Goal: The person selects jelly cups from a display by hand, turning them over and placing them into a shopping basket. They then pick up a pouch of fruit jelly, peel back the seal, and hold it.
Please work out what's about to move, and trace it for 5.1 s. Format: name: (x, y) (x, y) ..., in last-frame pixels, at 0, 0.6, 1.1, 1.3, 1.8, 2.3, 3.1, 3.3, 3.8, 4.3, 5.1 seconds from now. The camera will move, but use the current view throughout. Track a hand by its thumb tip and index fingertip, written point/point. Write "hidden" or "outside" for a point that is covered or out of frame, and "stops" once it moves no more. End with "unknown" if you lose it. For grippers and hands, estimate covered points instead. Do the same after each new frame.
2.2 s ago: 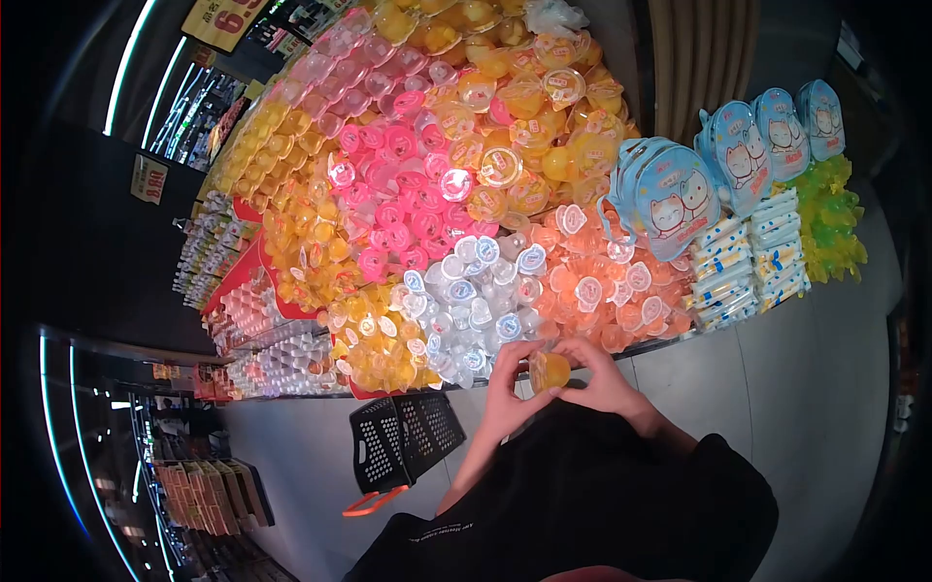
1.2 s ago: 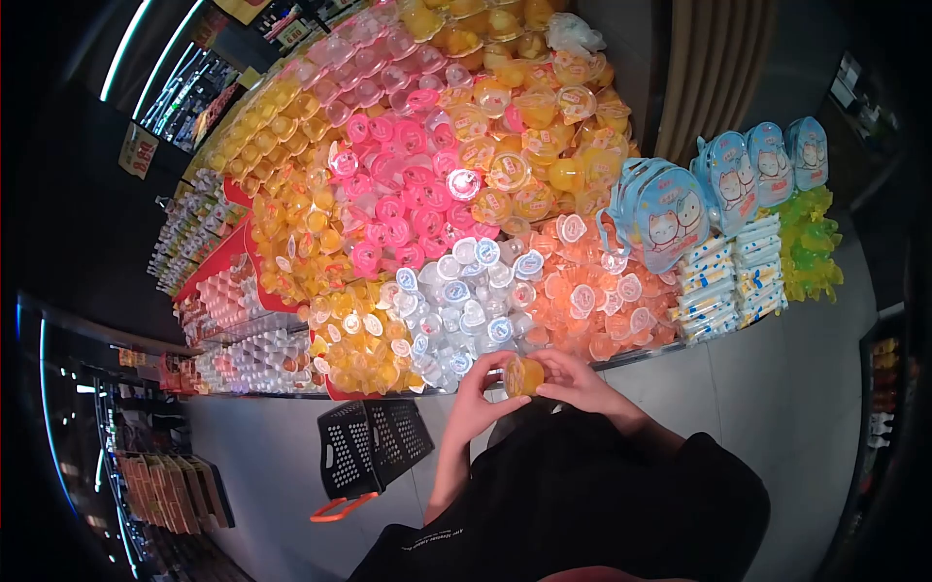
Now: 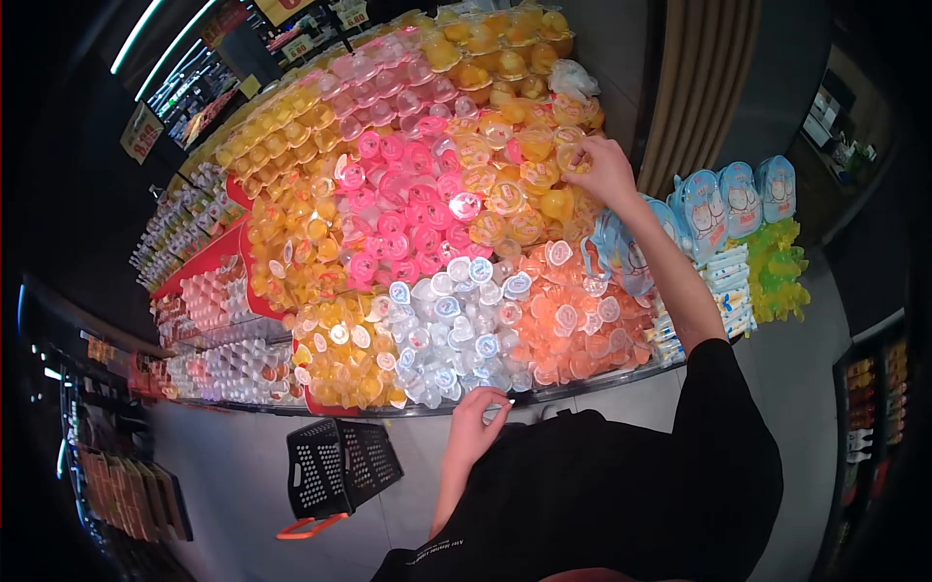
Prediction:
yellow jelly cup: (536, 144) (536, 144) (530, 130) (513, 301) (496, 424) (509, 409) (399, 414) (374, 423) (361, 431) (377, 403) (497, 277)
left hand: (508, 408)/(505, 403) (508, 403)/(511, 395) (503, 414)/(503, 403) (501, 396)/(502, 370) (475, 403)/(483, 399) (502, 404)/(499, 392) (382, 412)/(387, 397) (357, 423)/(359, 398) (345, 448)/(348, 411) (384, 425)/(371, 388) (451, 414)/(450, 394)
right hand: (572, 177)/(583, 162) (556, 158)/(557, 148) (546, 130)/(549, 126) (532, 298)/(534, 291) (524, 383)/(513, 380) (518, 377)/(488, 388) (398, 432)/(399, 403) (365, 437)/(370, 411) (359, 445)/(362, 423) (384, 422)/(384, 388) (511, 271)/(523, 289)

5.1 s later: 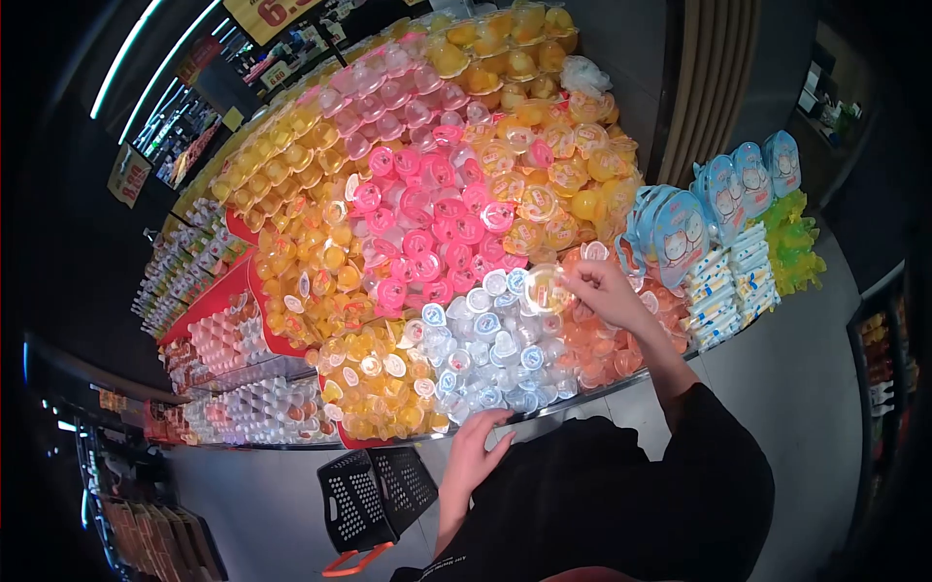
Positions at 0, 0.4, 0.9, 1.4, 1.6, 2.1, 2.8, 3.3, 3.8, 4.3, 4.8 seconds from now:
yellow jelly cup: (548, 288) (555, 134) (555, 146) (551, 147) hidden hidden hidden hidden hidden hidden hidden
pink-lidded jelly cup: hidden hidden hidden hidden hidden hidden hidden (343, 157) (416, 450) (414, 441) (424, 439)
left hand: (513, 435)/(510, 416) (515, 452)/(513, 438) (518, 449)/(517, 441) (509, 461)/(499, 469) (494, 475)/(487, 482) (440, 471)/(434, 471) (404, 481)/(401, 475) (404, 477)/(402, 472) (430, 466)/(399, 440) (430, 454)/(407, 429) (425, 450)/(403, 426)
right hand: (563, 281)/(576, 298) (561, 117)/(568, 139) (565, 132)/(568, 141) (432, 208)/(430, 195) (422, 167)/(419, 152) (391, 171)/(376, 149) (391, 170)/(369, 150) (352, 163)/(348, 150) (426, 442)/(432, 432) (444, 426)/(442, 420) (444, 434)/(436, 423)

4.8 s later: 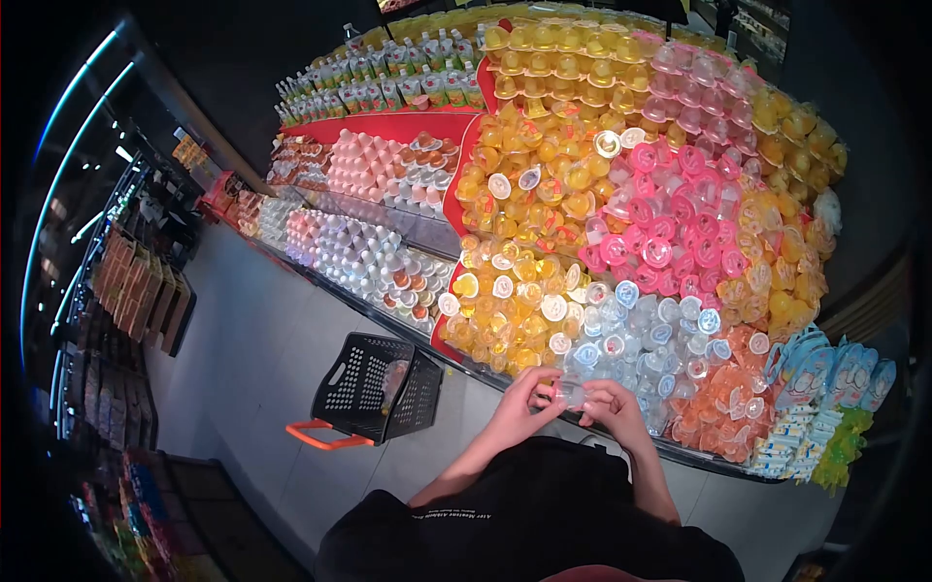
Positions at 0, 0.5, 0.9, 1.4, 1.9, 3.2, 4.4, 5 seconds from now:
pink-lidded jelly cup: (568, 396) (561, 403) (574, 398) (682, 156) (667, 135) hidden hidden hidden
black shopping basket with orange handle: (374, 388) (374, 388) (374, 388) (374, 388) (374, 388) (337, 393) (335, 377) (302, 346)
left hand: (564, 407)/(562, 373) (561, 416)/(560, 385) (579, 422)/(574, 378) (514, 423)/(511, 398) (522, 454)/(515, 440) (339, 438)/(330, 418) (352, 452)/(341, 453) (335, 384)/(327, 392)
right hand: (589, 404)/(585, 388) (582, 416)/(576, 406) (576, 419)/(586, 381) (667, 163)/(684, 138) (670, 143)/(673, 113) (430, 427)/(423, 425) (329, 348)/(328, 350) (285, 317)/(286, 319)

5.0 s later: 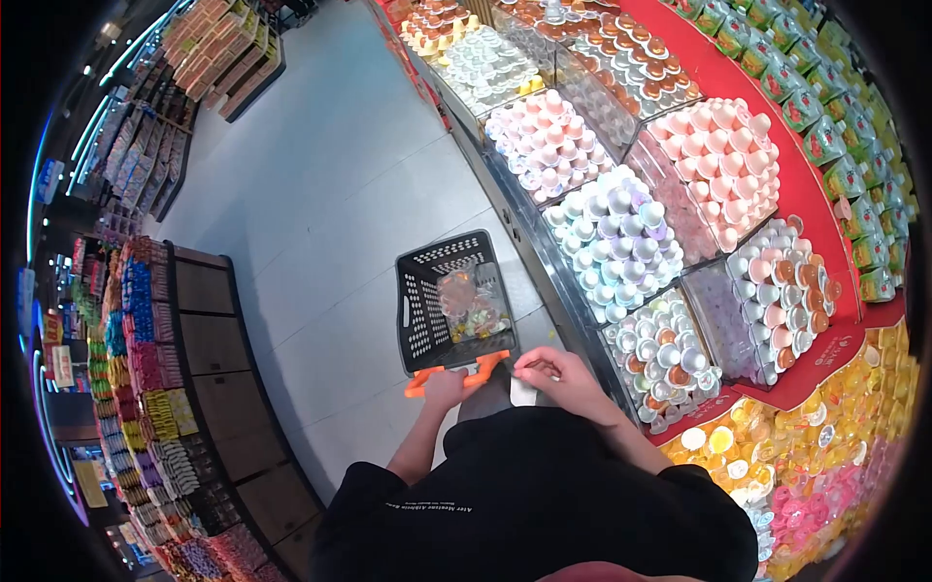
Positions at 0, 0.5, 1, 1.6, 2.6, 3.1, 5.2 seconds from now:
black shopping basket with orange handle: (454, 303) (406, 208) (390, 168) (383, 135) (380, 115) stops
left hand: (483, 385)/(463, 381) (440, 230)/(427, 234) (422, 175)/(402, 168) (389, 140)/(379, 142) (433, 42)/(433, 47) (441, 35)/(448, 38) (446, 30)/(450, 34)
right hand: (526, 375)/(521, 368) (435, 294)/(439, 288) (448, 212)/(451, 209) (447, 85)/(445, 85) outside outside outside

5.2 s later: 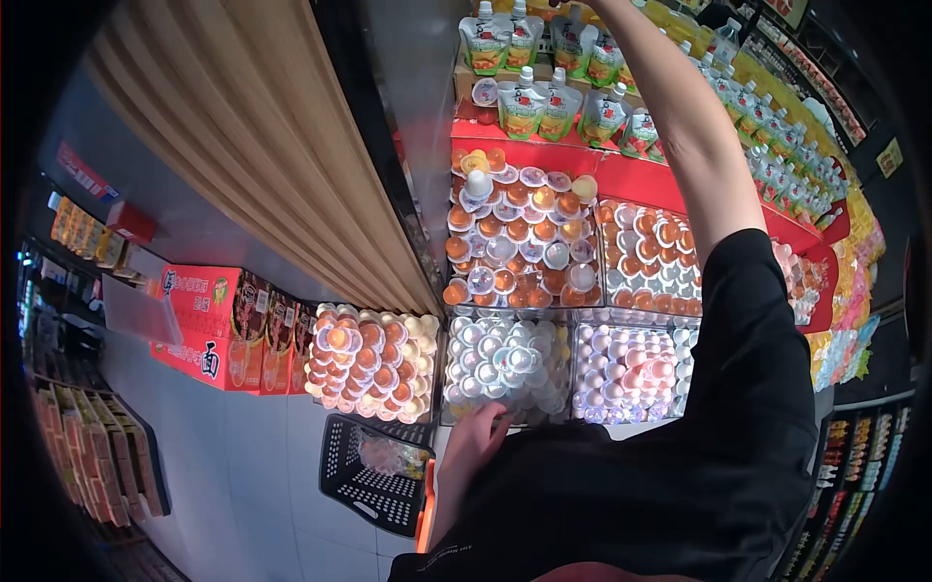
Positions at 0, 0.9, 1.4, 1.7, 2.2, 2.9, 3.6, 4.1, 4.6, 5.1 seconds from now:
green fruit jelly pouch with white spout: (569, 41) (570, 40) (576, 45) (614, 57) (647, 226) (573, 384) (616, 383) (671, 213) (569, 45) (564, 41)
left hand: (510, 421)/(504, 413) (507, 420)/(501, 412) (522, 424)/(515, 417) (528, 427)/(522, 417) (555, 414)/(549, 391) (574, 408)/(544, 360) (592, 396)/(587, 374) (534, 421)/(531, 404) (500, 436)/(497, 425) (491, 435)/(488, 425)
right hand: outside outside (574, 22)/(566, 12) outside (646, 198)/(636, 187) (570, 380)/(574, 368) (625, 369)/(621, 353) (676, 199)/(684, 173) (575, 26)/(582, 5) (565, 16)/(578, 4)

